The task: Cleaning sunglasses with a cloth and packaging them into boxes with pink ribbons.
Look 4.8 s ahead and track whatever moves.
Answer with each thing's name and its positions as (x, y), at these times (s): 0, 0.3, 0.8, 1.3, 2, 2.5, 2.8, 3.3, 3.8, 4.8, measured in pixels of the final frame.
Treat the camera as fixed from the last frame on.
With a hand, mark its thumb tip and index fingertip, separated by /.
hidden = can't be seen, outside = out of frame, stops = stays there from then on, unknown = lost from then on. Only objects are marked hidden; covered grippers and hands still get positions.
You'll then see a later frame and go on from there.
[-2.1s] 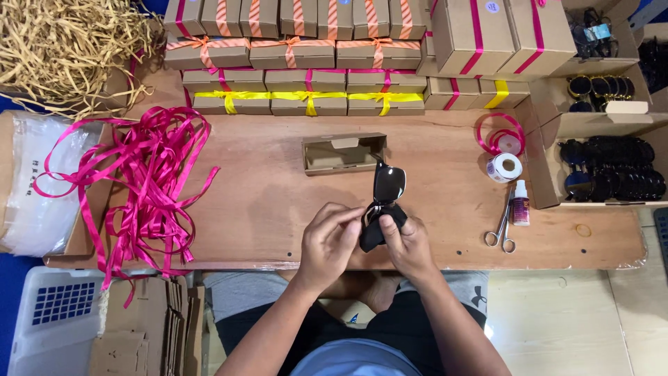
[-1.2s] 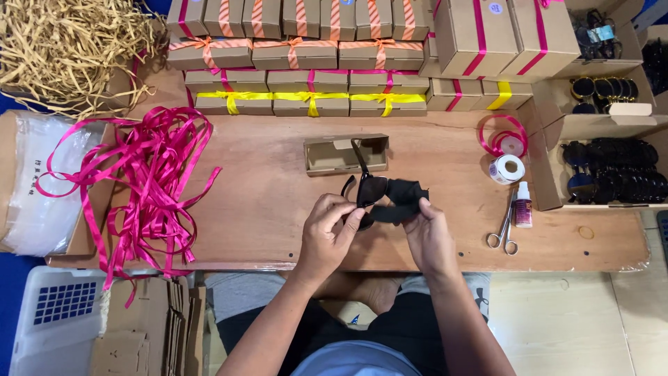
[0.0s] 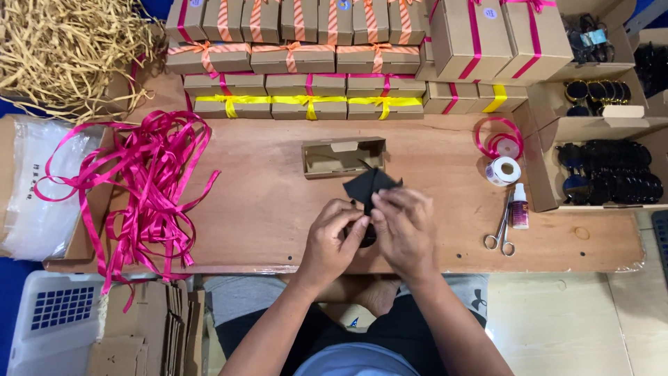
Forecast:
black cleaning cloth: (371, 187) (378, 189) (386, 190) (389, 196) (421, 187) (368, 186) (387, 181) (388, 186) (383, 190) (381, 218)
left hand: (365, 220)/(363, 216) (367, 220)/(363, 216) (369, 223)/(365, 219) (364, 222)/(363, 220) (363, 219)/(362, 220) (362, 219)/(361, 221) (369, 222)/(365, 221) (372, 224)/(368, 219) (366, 224)/(365, 221) (354, 209)/(361, 206)
right hand: (371, 213)/(372, 200) (380, 204)/(401, 184) (391, 196)/(397, 176) (397, 197)/(392, 189) (445, 181)/(426, 178) (378, 205)/(400, 171) (394, 195)/(402, 165) (386, 204)/(411, 156) (381, 207)/(413, 154) (396, 221)/(381, 211)

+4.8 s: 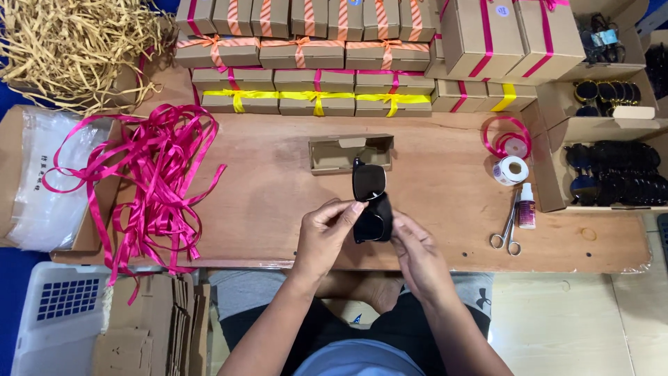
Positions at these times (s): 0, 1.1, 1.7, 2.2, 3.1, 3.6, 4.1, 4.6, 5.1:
black sunglasses: (369, 202) (376, 209) (372, 217) (376, 210) (379, 209) (374, 207) (373, 208) (368, 212) (374, 219)
black cleaning cloth: (384, 217) (392, 197) (383, 205) (376, 218) (378, 217) (382, 210) (386, 206) (443, 192) (384, 195)
left hand: (358, 208)/(365, 204) (371, 221)/(373, 217) (360, 231)/(360, 221) (359, 233)/(353, 204) (376, 238)/(360, 217) (370, 238)/(361, 226) (360, 238)/(355, 229) (345, 236)/(342, 231) (353, 242)/(348, 234)
right hand: (399, 220)/(385, 210) (399, 218)/(395, 198) (406, 220)/(401, 206) (379, 236)/(395, 201) (384, 226)/(394, 201) (390, 218)/(404, 194) (392, 215)/(410, 186) (468, 189)/(471, 184) (393, 201)/(397, 188)

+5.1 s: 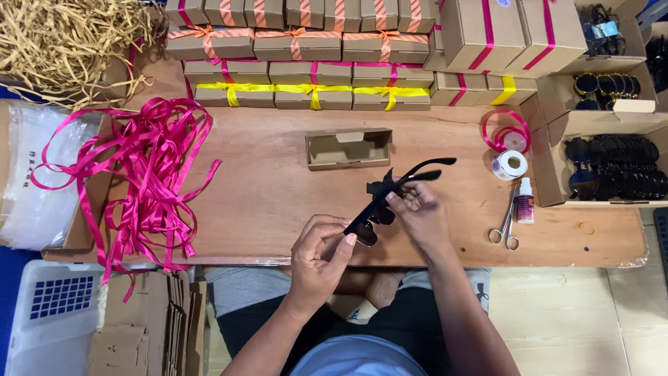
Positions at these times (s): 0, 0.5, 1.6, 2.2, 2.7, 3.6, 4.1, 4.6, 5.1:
black sunglasses: (373, 214) (370, 214) (351, 219) (351, 225) (343, 214) (342, 200) stops
black cleaning cloth: (383, 190) (373, 194) (388, 192) (384, 200) (366, 211) (362, 208) (369, 220) (357, 213) (354, 211)
left hand: (351, 238)/(347, 230) (380, 237)/(356, 203) (364, 232)/(350, 209) (366, 234)/(351, 211) (354, 228)/(348, 204) (344, 200)/(344, 193) stops
right hand: (392, 196)/(395, 182) (376, 201)/(391, 178) (387, 195)/(395, 182) (399, 209)/(408, 194) (372, 229)/(374, 206) (356, 225)/(352, 200) (364, 229)/(361, 200) (351, 239)/(353, 206) (356, 232)/(356, 201)

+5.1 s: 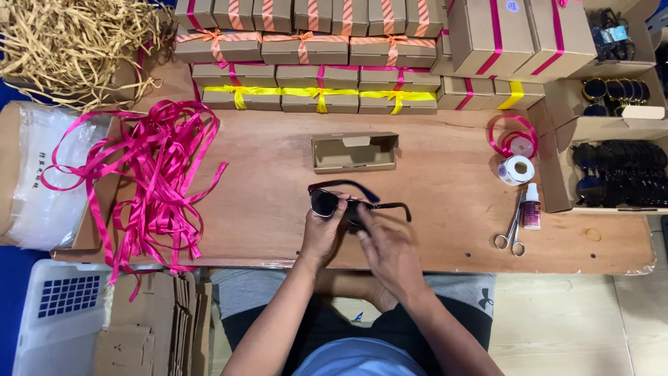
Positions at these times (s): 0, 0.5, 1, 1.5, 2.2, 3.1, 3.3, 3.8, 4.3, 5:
black sunglasses: (341, 205) (341, 204) (345, 206) (354, 216) (352, 216) (351, 214) (358, 212) (349, 216) stops
black cleaning cloth: (357, 214) (403, 218) (381, 202) (360, 195) (362, 199) (363, 195) (367, 194) (361, 196) (365, 198) (362, 191)
left hand: (343, 203)/(346, 198) (341, 201)/(350, 199) (349, 204)/(359, 205) (356, 214)/(361, 215) (352, 215)/(365, 222) (344, 199)/(357, 218) (350, 206)/(361, 215) (347, 207)/(357, 208) (347, 206)/(359, 217) (351, 209)/(358, 220)
right hand: (359, 235)/(360, 204) (413, 224)/(407, 215) (389, 206)/(390, 188) (350, 200)/(353, 183) (359, 192)/(358, 193) (364, 196)/(367, 179) (367, 189)/(369, 176) (365, 189)/(371, 179) (370, 188)/(374, 180) (366, 194)/(380, 166)

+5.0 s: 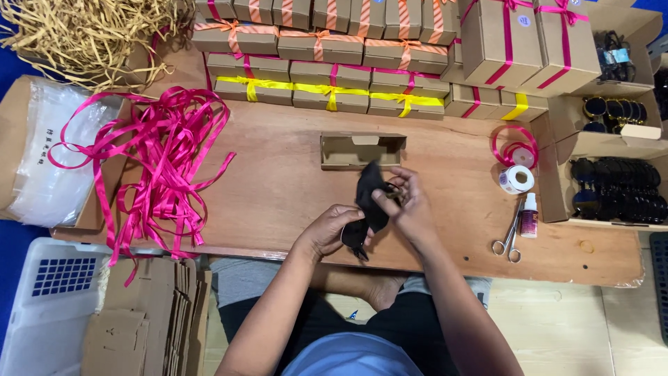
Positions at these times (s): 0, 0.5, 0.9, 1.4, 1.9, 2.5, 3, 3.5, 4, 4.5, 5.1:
black sunglasses: (359, 221) (362, 224) (363, 225) (363, 226) (365, 225) (364, 229) (365, 233) (370, 240) (379, 234) (370, 229) (361, 228)
black cleaning cloth: (372, 195) (376, 202) (377, 197) (368, 200) (372, 194) (374, 204) (376, 202) (378, 215) (387, 204) (388, 207) (377, 200)
left hand: (360, 212)/(366, 223) (361, 214)/(370, 228) (366, 217)/(373, 229) (362, 216)/(372, 227) (366, 217)/(372, 228) (362, 218)/(370, 229) (367, 224)/(375, 233) (372, 234)/(380, 244) (376, 225)/(382, 239) (373, 220)/(382, 232) (361, 222)/(369, 234)
right hand: (375, 198)/(390, 172) (381, 204)/(392, 171) (383, 199)/(398, 169) (373, 202)/(388, 175) (381, 203)/(393, 178) (383, 208)/(394, 182) (383, 200)/(392, 182) (378, 206)/(386, 185) (395, 212)/(396, 200) (408, 207)/(408, 207) (369, 223)/(372, 202)

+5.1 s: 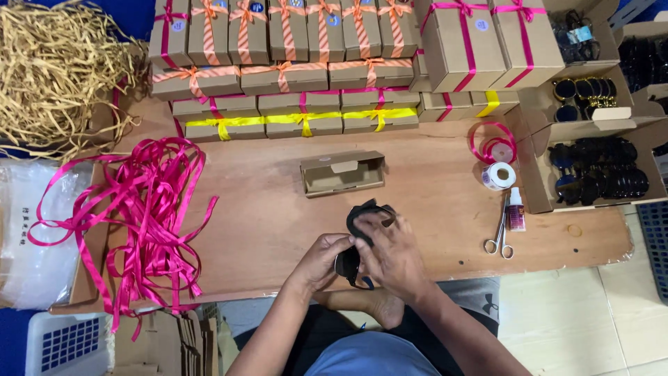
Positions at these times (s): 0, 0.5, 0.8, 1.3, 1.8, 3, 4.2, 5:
black cleaning cloth: (362, 219) (360, 219) (365, 218) (369, 222) (372, 227) (422, 214) (376, 210) (374, 212)
left hand: (352, 238)/(361, 250) (350, 238)/(363, 245) (355, 238)/(367, 249) (359, 240)/(368, 256) (359, 246)/(368, 259) (348, 236)/(363, 243) (365, 245)/(381, 252) (361, 240)/(374, 249)
right hand: (358, 244)/(357, 222) (360, 247)/(355, 231) (368, 238)/(368, 228) (372, 228)/(379, 198) (369, 228)/(370, 197) (416, 213)/(421, 215) (378, 222)/(385, 194) (372, 230)/(375, 201)

